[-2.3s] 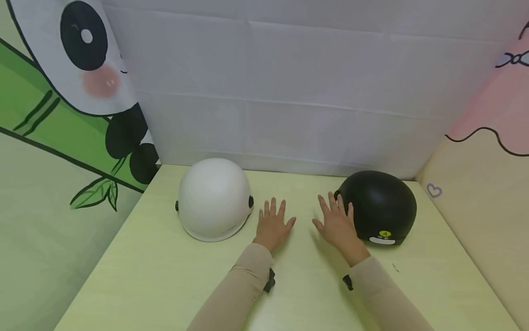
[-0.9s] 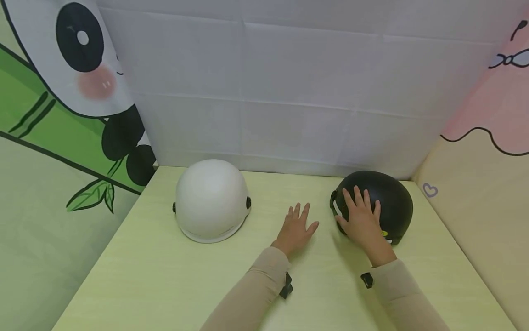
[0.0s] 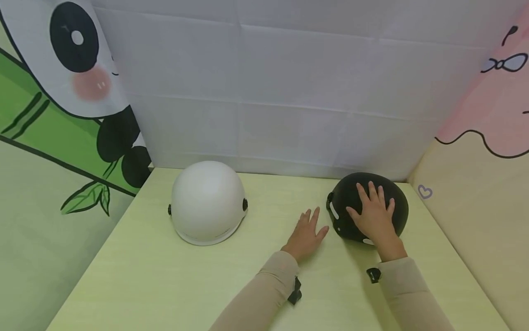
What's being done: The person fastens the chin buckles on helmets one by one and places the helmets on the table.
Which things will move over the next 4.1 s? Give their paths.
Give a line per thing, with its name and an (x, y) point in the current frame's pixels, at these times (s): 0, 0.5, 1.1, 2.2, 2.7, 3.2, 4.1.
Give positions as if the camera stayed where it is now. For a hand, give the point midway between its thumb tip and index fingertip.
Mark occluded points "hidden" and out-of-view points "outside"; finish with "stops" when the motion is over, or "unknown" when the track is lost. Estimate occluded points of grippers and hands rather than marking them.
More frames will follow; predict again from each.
left hand: (315, 216) (322, 215) (329, 212) (336, 209) (337, 206) (337, 203) (339, 200)
right hand: (344, 196) (349, 192) (360, 189) (360, 191) (362, 189) (365, 186) unknown

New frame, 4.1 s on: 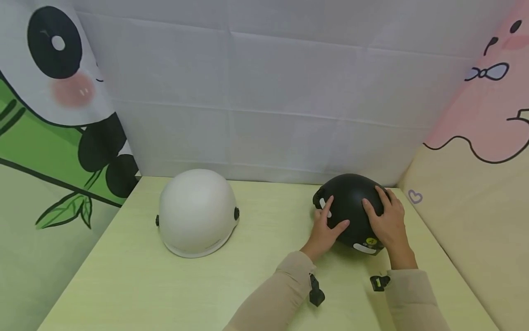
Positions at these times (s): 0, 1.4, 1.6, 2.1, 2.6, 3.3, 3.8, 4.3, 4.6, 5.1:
black helmet: (353, 213) (338, 219) (335, 221) (328, 221) (323, 219) (319, 214) (319, 211) (318, 211) (317, 211) (312, 210)
left hand: (332, 207) (314, 214) (311, 215) (303, 216) (303, 214) (306, 210) (306, 207) (301, 206) (298, 206) (306, 213)

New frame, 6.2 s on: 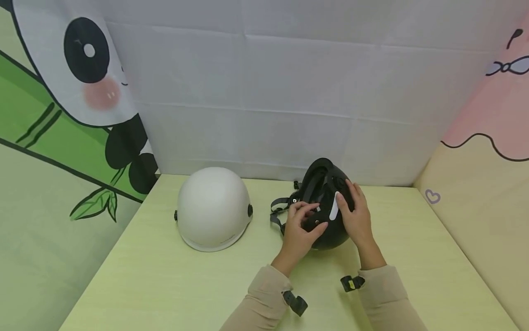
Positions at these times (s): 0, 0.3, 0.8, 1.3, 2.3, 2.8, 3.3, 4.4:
black helmet: (325, 205) (326, 205) (325, 205) (328, 206) (330, 207) (321, 209) (311, 212) (306, 216)
left hand: (315, 214) (305, 214) (276, 212) (280, 216) (291, 221) (279, 222) (269, 223) (273, 223)
right hand: (334, 188) (341, 188) (347, 190) (350, 190) (353, 191) (351, 197) (343, 203) (335, 206)

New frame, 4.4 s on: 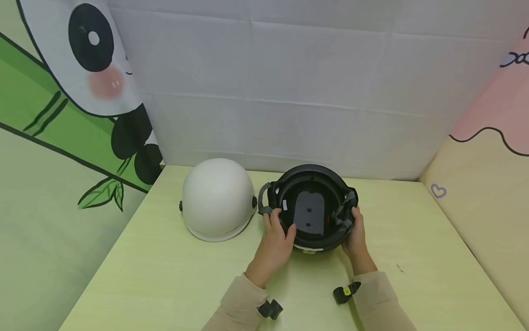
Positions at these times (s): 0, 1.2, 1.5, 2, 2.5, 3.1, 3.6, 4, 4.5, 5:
black helmet: (312, 209) (313, 207) (314, 206) (313, 206) (314, 204) (315, 205) (314, 206) (315, 207) (316, 203) (318, 197)
left hand: (279, 215) (273, 211) (260, 209) (256, 209) (261, 204) (264, 207) (258, 207) (256, 205) (254, 198) (255, 191)
right hand: (342, 199) (346, 193) (348, 192) (350, 187) unknown

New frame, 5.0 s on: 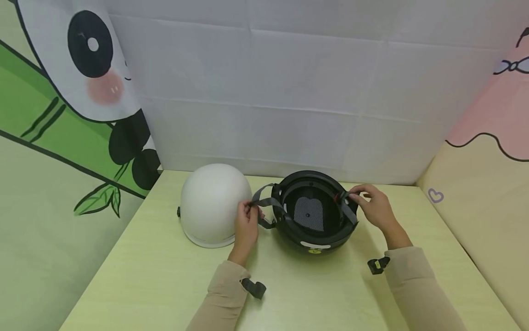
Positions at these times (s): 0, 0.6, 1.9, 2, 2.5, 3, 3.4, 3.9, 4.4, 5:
left hand: (249, 203) (249, 187) (303, 206) (304, 208) (304, 209) (304, 210) (298, 208) (298, 207) (279, 197) (254, 201)
right hand: (343, 194) (348, 186) (350, 198) (350, 198) (354, 195) (358, 197) (360, 203) (361, 209) (358, 200) (345, 204)

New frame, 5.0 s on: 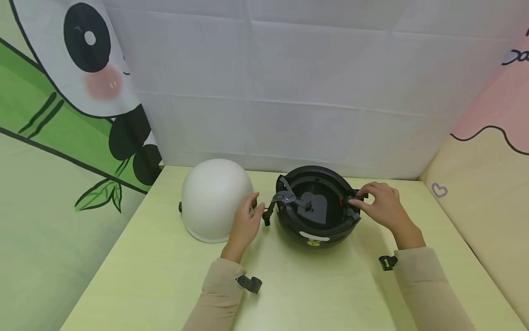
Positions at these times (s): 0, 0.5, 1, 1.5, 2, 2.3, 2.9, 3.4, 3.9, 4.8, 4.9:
left hand: (255, 197) (255, 204) (255, 205) (256, 206) (256, 205) (256, 205) (255, 205) (253, 202) (251, 199) (271, 209) (274, 211)

